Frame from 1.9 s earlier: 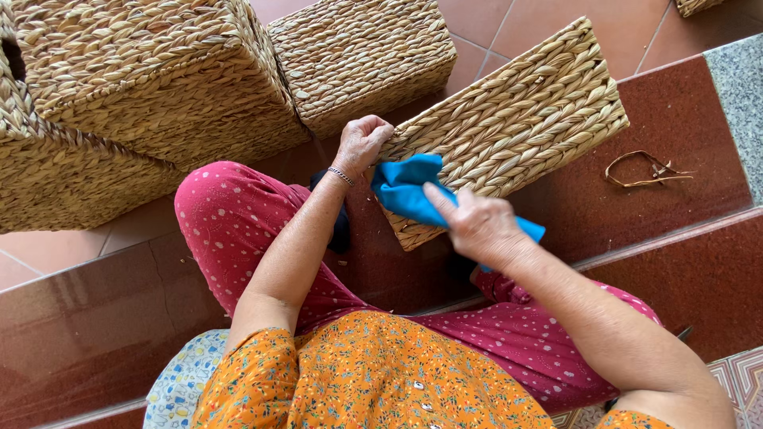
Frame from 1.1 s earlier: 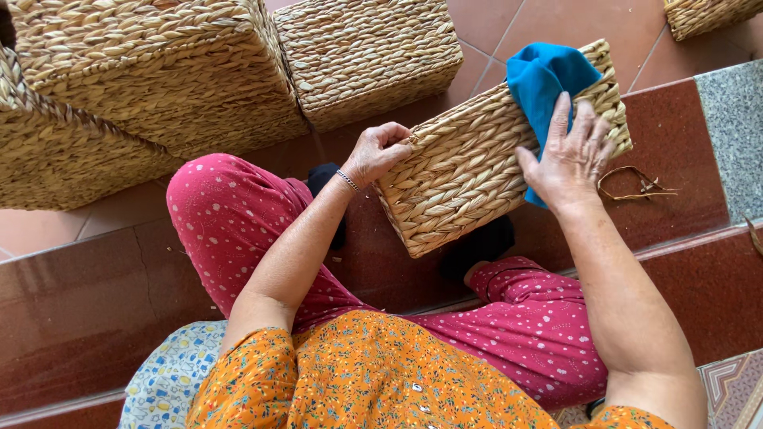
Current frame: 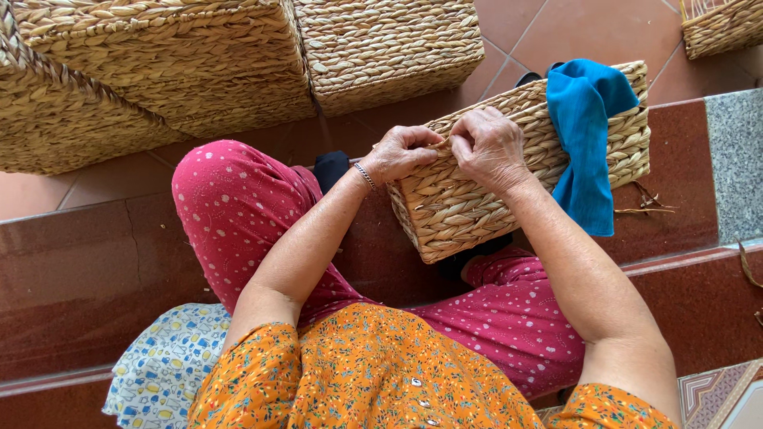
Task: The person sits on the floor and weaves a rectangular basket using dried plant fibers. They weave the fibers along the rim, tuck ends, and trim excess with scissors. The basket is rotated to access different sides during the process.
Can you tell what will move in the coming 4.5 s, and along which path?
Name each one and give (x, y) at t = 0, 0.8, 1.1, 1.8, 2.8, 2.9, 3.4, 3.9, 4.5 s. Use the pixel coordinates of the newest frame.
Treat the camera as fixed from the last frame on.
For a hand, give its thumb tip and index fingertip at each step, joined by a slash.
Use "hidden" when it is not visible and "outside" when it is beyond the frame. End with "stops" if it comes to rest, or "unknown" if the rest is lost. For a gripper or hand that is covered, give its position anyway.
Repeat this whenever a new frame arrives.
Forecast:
rectangular woven basket: (515, 161) (519, 166) (518, 167) (517, 162) (515, 151) (515, 155) (520, 162) (532, 175) (569, 154)
blue cloth: (587, 131) (580, 125) (571, 125) (539, 139) (466, 212) (481, 208) (741, 326) (687, 368) (687, 368)
left hand: (437, 155)/(443, 143) (444, 143)/(442, 143) (437, 142)/(434, 144) (436, 132)/(436, 140) (425, 119)/(420, 125) (426, 125)/(422, 131) (444, 128)/(436, 131) (447, 156)/(439, 162) (488, 159)/(480, 161)
right hand: (455, 136)/(460, 138) (569, 135)/(589, 113) (555, 161)/(593, 113) (541, 174)/(562, 130) (469, 228)/(463, 203) (487, 218)/(481, 194) (713, 329)/outside (613, 237)/(610, 222) (594, 230)/(599, 209)

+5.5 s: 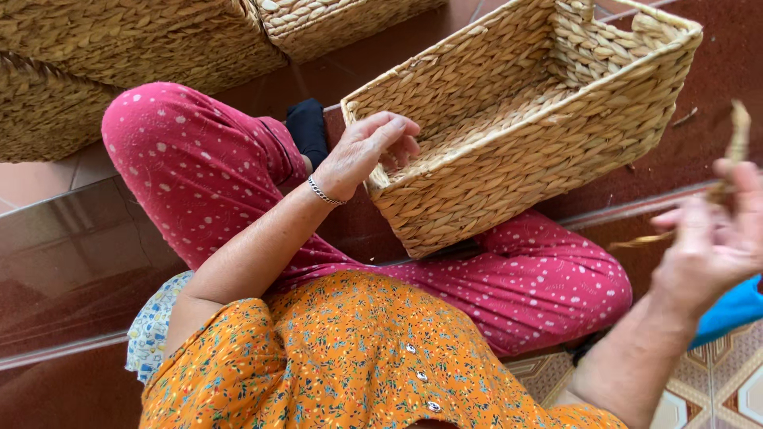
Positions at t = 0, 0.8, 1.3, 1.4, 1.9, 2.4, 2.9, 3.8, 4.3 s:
rectangular woven basket: (519, 125) (565, 170) (573, 174) (567, 167) stops
dried fiber strand: (713, 191) (462, 266) (548, 176) (535, 169) (519, 178) (510, 202) (506, 190) (442, 269) (412, 248)
black-handled scissors: (697, 385) (697, 385) (615, 317) (610, 319) (657, 377) (550, 317) (548, 326) (669, 367) (586, 344)
left hand: (398, 121)/(415, 133) (496, 136)/(500, 145) (536, 202)/(555, 195) (534, 207)/(553, 192) (516, 205)/(523, 196) (519, 226)/(521, 195) (515, 209)/(520, 187) (489, 220)/(493, 201) (438, 214)/(441, 202)
right hand: (689, 203)/(729, 173) (534, 318)/(543, 313) (594, 315)/(617, 315) (588, 315)/(611, 321) outside/(623, 331) (535, 355)/(526, 276) (530, 366)/(521, 287) (647, 359)/(650, 335) (573, 332)/(591, 338)

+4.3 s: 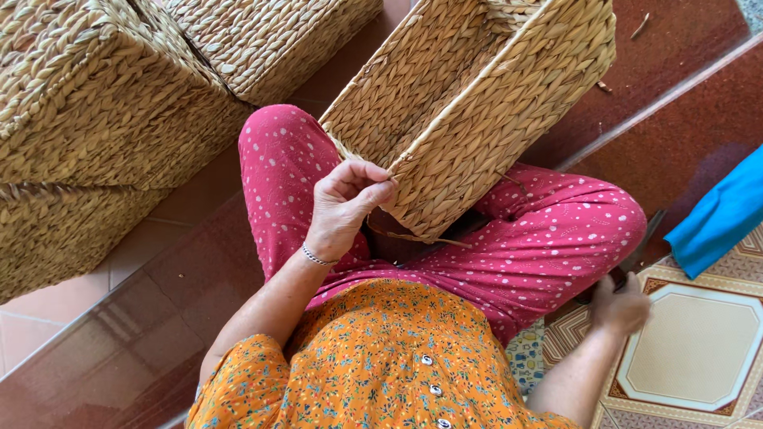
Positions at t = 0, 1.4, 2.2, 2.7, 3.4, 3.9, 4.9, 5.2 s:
dried fiber strand: (387, 231) (425, 236) (430, 236) (432, 239) (462, 184) (472, 203) (384, 183) (369, 152)
black-handled scissors: (620, 274) (605, 282) stops
left hand: (384, 188)/(383, 176) (422, 136)/(428, 146) (432, 142)/(437, 135) (418, 138)/(421, 141) (420, 148)/(424, 120) (425, 159)/(414, 161) (417, 159)/(419, 155) (389, 132)/(400, 137)
right hand: (604, 267)/(627, 267) (442, 147)/(446, 153) (442, 141)/(444, 150) (445, 155)/(446, 154) (468, 192)/(474, 185) (482, 206)/(479, 208) (432, 151)/(428, 132) (425, 147)/(424, 140)

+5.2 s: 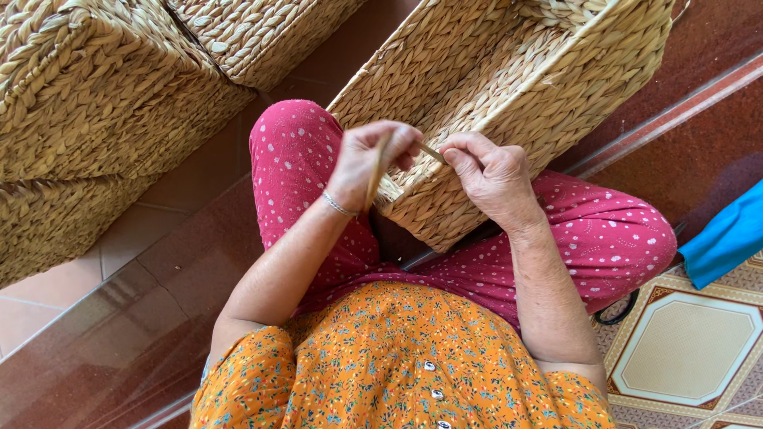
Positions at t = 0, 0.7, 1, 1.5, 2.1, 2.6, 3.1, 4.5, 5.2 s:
dried fiber strand: (384, 149) (349, 87) (351, 88) (377, 106) (394, 118) (390, 114) (386, 110) (496, 232) (455, 198)
left hand: (407, 129)/(418, 134) (243, 11)/outside (247, 10)/(262, 13) (349, 78)/(365, 89) (428, 158)/(430, 145) (436, 161)/(436, 145) (429, 157)/(436, 135) (458, 165)/(438, 159) (439, 174)/(443, 155)
right hand: (447, 150)/(446, 141) (451, 151)/(450, 141) (451, 149)/(451, 138) (450, 170)/(449, 139) (448, 170)/(447, 132) (448, 169)/(458, 163) (442, 176)/(452, 163) (546, 289)/(555, 264) (463, 212)/(466, 216)

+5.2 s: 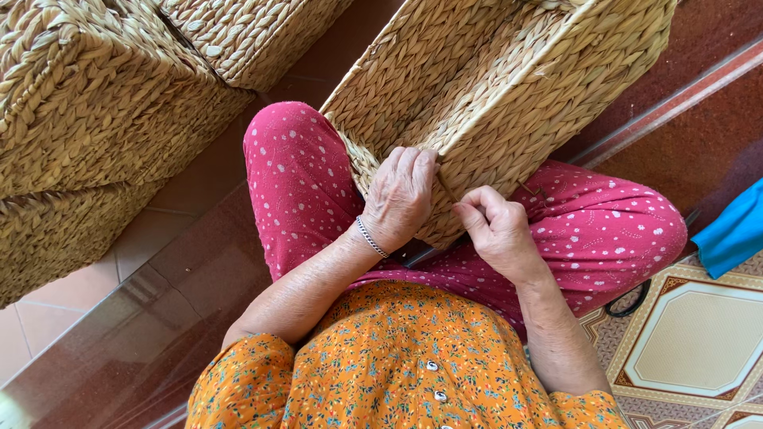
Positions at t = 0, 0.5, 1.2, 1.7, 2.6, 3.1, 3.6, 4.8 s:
dried fiber strand: (451, 193) (465, 216) (412, 183) (349, 96) (366, 101) (383, 95) (410, 73) (402, 88)
left hand: (432, 169)/(434, 151) (439, 165)/(434, 156) (412, 138)/(416, 137) (262, 21)/(279, 29) (335, 75)/(348, 90) (418, 160)/(424, 148) (426, 158)/(430, 144) (423, 160)/(430, 154)
right hand: (458, 207)/(462, 211) (472, 210)/(465, 222) (435, 160)/(431, 140) (438, 162)/(429, 145) (437, 172)/(433, 138) (437, 174)/(432, 135) (438, 170)/(458, 145) (435, 175)/(443, 171)

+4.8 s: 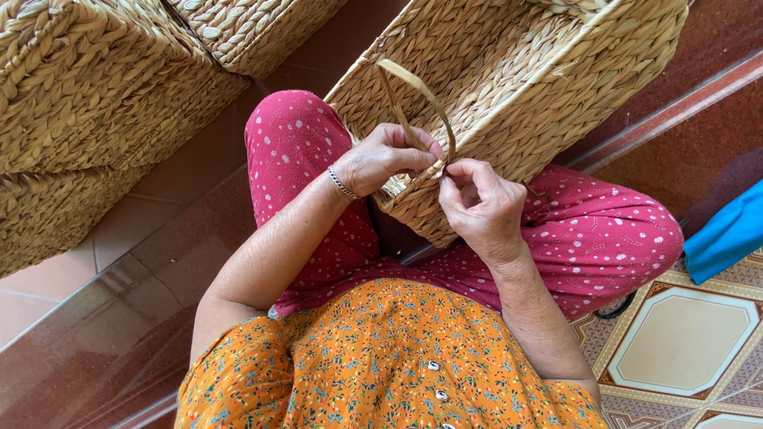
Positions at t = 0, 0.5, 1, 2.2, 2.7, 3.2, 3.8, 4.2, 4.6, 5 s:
dried fiber strand: (415, 83) (426, 100) (512, 238) (457, 198) (454, 198) (455, 212) (419, 190) (409, 123) (375, 92) (373, 92)
left hand: (430, 159)/(438, 153) (422, 137)/(427, 135) (430, 157)/(442, 149) (450, 164)/(437, 164) (447, 165)/(445, 154) (436, 200)/(445, 147) (438, 160)/(435, 151) (391, 86)/(398, 83) (321, 1)/(317, 31) (327, 26)/(314, 21)
right hand: (444, 174)/(453, 171) (471, 186)/(474, 187) (585, 311)/(588, 309) (454, 200)/(460, 208) (452, 204)/(452, 204) (455, 222)/(451, 230) (453, 166)/(449, 140) (446, 154)/(447, 144) (444, 152)/(446, 141) (445, 154)/(447, 132)

